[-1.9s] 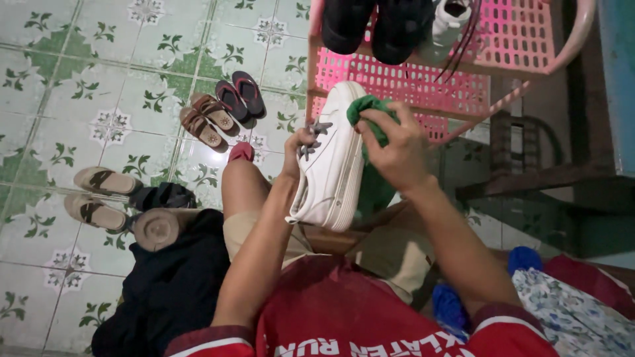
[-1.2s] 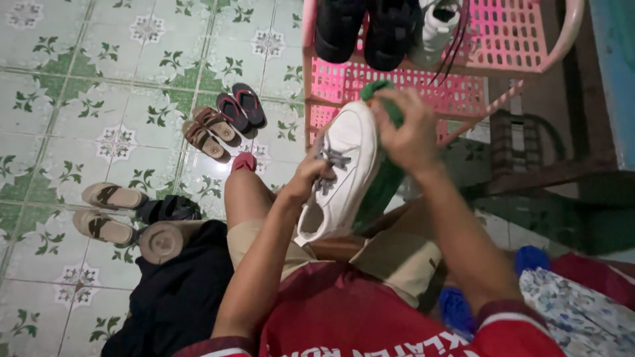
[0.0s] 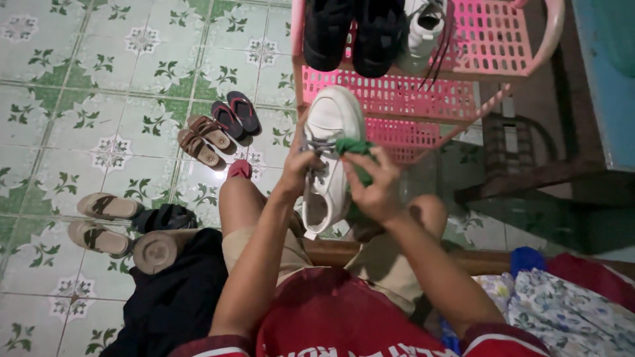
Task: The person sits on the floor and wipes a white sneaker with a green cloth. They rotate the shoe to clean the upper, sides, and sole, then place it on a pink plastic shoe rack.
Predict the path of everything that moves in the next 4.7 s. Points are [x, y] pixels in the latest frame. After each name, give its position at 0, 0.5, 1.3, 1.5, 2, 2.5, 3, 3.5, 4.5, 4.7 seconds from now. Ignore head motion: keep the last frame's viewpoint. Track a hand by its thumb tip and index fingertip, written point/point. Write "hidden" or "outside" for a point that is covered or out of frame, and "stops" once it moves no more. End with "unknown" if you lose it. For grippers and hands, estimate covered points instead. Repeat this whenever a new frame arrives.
white sneaker with gray laces: [330, 159] [337, 179] [343, 180] [337, 177] [332, 167] [333, 166] [334, 161] [343, 174] [334, 165] [324, 168]
green cloth: [356, 159] [383, 169] [380, 170] [373, 157] [367, 164] [362, 158] [367, 169] [389, 146] [368, 158] [364, 168]
left hand: [314, 159]/[315, 108] [322, 184]/[333, 128] [341, 189]/[343, 127] [331, 179]/[328, 125] [337, 164]/[325, 107] [335, 165]/[325, 109] [334, 160]/[322, 105] [341, 177]/[332, 119] [326, 181]/[318, 119] [318, 181]/[307, 113]
right hand: [346, 166]/[348, 153] [369, 110]/[372, 101] [349, 125]/[356, 117] [346, 122]/[350, 110] [359, 135]/[359, 121] [357, 145]/[356, 135] [360, 146]/[364, 135] [384, 92]/[390, 83] [359, 120]/[361, 105] [360, 148]/[364, 133]

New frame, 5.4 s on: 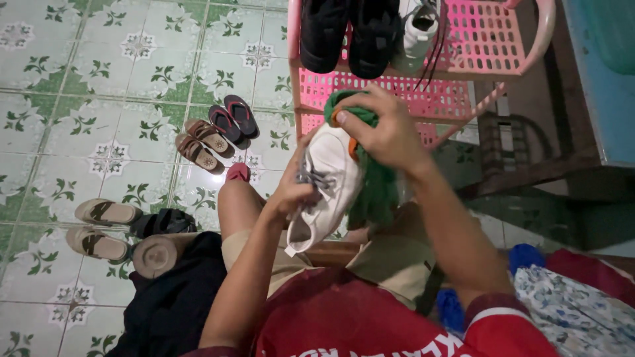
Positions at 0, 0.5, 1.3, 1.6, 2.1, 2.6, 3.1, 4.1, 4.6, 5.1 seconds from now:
white sneaker with gray laces: [327, 183] [313, 169] [314, 180] [305, 163] [318, 180] [307, 165] [306, 165] [317, 176] [330, 193] [317, 188]
green cloth: [369, 164] [334, 160] [343, 137] [327, 172] [349, 164] [325, 197] [320, 186] [339, 160] [369, 160] [354, 148]
left hand: [313, 188]/[322, 127] [284, 163]/[292, 159] [291, 166]/[308, 158] [280, 150]/[303, 134] [296, 162]/[304, 158] [284, 151]/[306, 140] [284, 153]/[309, 142] [296, 166]/[305, 164] [311, 185]/[321, 179] [296, 181]/[313, 168]
right hand: [340, 119]/[339, 107] [324, 184]/[322, 163] [327, 128]/[328, 112] [319, 189]/[317, 176] [332, 136]/[334, 124] [318, 201]/[316, 188] [315, 206]/[312, 193] [330, 162]/[329, 150] [336, 112]/[336, 105] [345, 137]/[345, 127]

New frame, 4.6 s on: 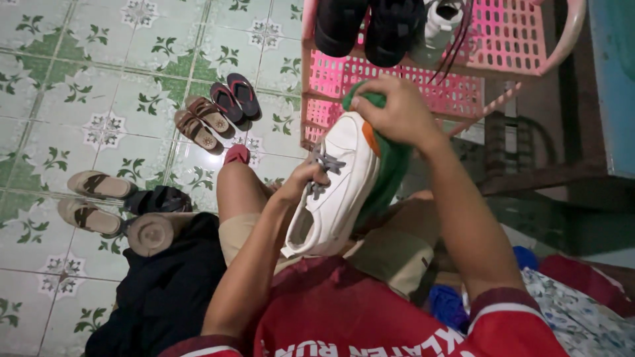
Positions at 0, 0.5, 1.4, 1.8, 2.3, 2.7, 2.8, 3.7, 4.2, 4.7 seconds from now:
white sneaker with gray laces: [336, 184] [325, 178] [325, 185] [312, 163] [312, 168] [315, 177] [315, 175] [319, 153] [303, 140] [315, 144]
green cloth: [384, 154] [371, 141] [369, 148] [339, 162] [350, 171] [355, 170] [362, 153] [351, 158] [333, 207] [355, 164]
left hand: [319, 174]/[329, 169] [304, 169]/[322, 157] [300, 169]/[314, 168] [288, 145]/[315, 132] [292, 142]/[314, 132] [293, 148]/[304, 145] [293, 151]/[298, 153] [299, 133]/[328, 122] [277, 124]/[308, 109] [293, 126]/[316, 113]
right hand: [355, 102]/[356, 94] [364, 128]/[364, 118] [353, 96]/[352, 88] [330, 165]/[333, 157] [337, 163]/[338, 152] [344, 155]/[348, 144] [349, 136]/[353, 127] [335, 163]/[341, 150] [327, 220]/[327, 209] [341, 162]/[345, 150]

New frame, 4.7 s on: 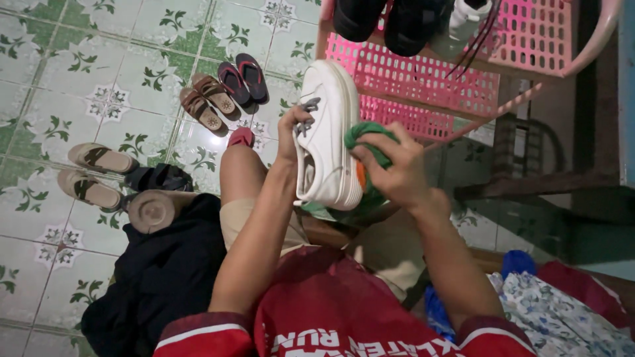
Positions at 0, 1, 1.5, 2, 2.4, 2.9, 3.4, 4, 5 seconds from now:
white sneaker with gray laces: [327, 136] [321, 137] [317, 136] [308, 128] [329, 143] [329, 139] [340, 164] [341, 162] [346, 182]
green cloth: [369, 159] [356, 183] [344, 191] [341, 185] [369, 167] [355, 198] [388, 142] [378, 166] [412, 156]
left hand: [307, 116]/[331, 104] [306, 122]/[329, 108] [296, 122]/[313, 106] [281, 114]/[298, 97] [304, 131]/[326, 112] [303, 123]/[333, 104] [323, 138]/[344, 125] [326, 140]/[360, 127] [329, 165]/[335, 165]
right hand: [355, 156]/[360, 144] [350, 146]/[355, 137] [337, 182]/[338, 168] [339, 180]/[341, 167] [354, 148]/[357, 137] [350, 204]/[352, 190] [375, 139]/[384, 126] [362, 168]/[369, 160] [396, 100]/[400, 93]

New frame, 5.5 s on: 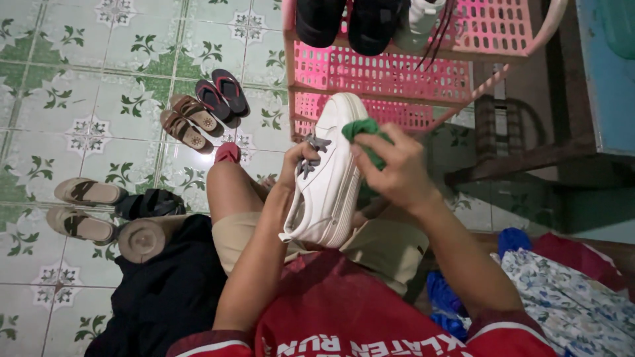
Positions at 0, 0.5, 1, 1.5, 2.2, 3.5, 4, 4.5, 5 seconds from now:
white sneaker with gray laces: [326, 172] [334, 175] [339, 163] [341, 166] [344, 165] [332, 142] [329, 140] [331, 146] [325, 139]
green cloth: [366, 144] [376, 153] [377, 151] [380, 155] [380, 152] [355, 159] [354, 159] [358, 160] [343, 197]
left hand: [311, 154]/[318, 152] [322, 163]/[335, 155] [331, 162]/[324, 111] [337, 169]/[323, 108] [345, 176]/[335, 113] [316, 141]/[304, 97] [311, 134]/[300, 95] [317, 137]/[322, 121] [303, 130]/[310, 133]
right hand: [353, 151]/[356, 140] [362, 114]/[365, 103] [371, 130]/[378, 123] [374, 117]/[382, 111] [367, 109]/[376, 103] [343, 149]/[343, 135] [342, 146]/[344, 132] [345, 146]/[345, 134] [338, 194]/[333, 182]

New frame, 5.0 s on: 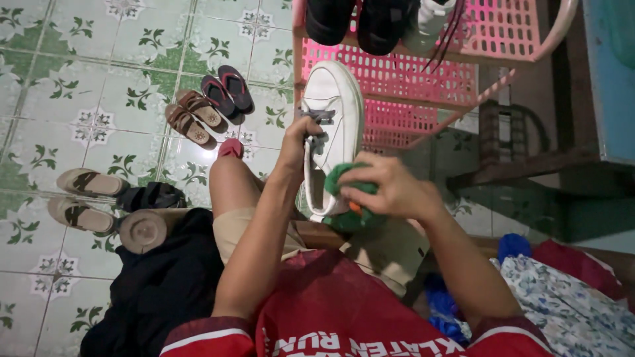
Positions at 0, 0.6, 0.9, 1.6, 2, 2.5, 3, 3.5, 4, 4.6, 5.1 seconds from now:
white sneaker with gray laces: [332, 137] [317, 132] [328, 144] [338, 154] [337, 166] [339, 169] [331, 147] [333, 139] [332, 139] [328, 139] [322, 136]
green cloth: [350, 195] [340, 194] [363, 166] [371, 158] [373, 132] [384, 134] [356, 154] [349, 165] [338, 161] [339, 171] [335, 190]
left hand: [311, 127]/[318, 131] [293, 118]/[308, 109] [307, 126]/[326, 115] [319, 141]/[335, 136] [328, 153]/[331, 105] [327, 164]/[337, 118] [306, 133]/[320, 126] [312, 130]/[318, 132] [312, 128]/[321, 128] [306, 124]/[316, 123] [302, 122]/[318, 113]
right hand: [345, 192]/[340, 179] [336, 193]/[334, 181] [349, 150]/[352, 136] [353, 129]/[357, 117] [354, 100]/[358, 90] [366, 92]/[368, 80] [347, 149]/[347, 137] [333, 151]/[334, 139] [329, 164]/[326, 151] [328, 168]/[327, 157] [330, 177]/[329, 165]

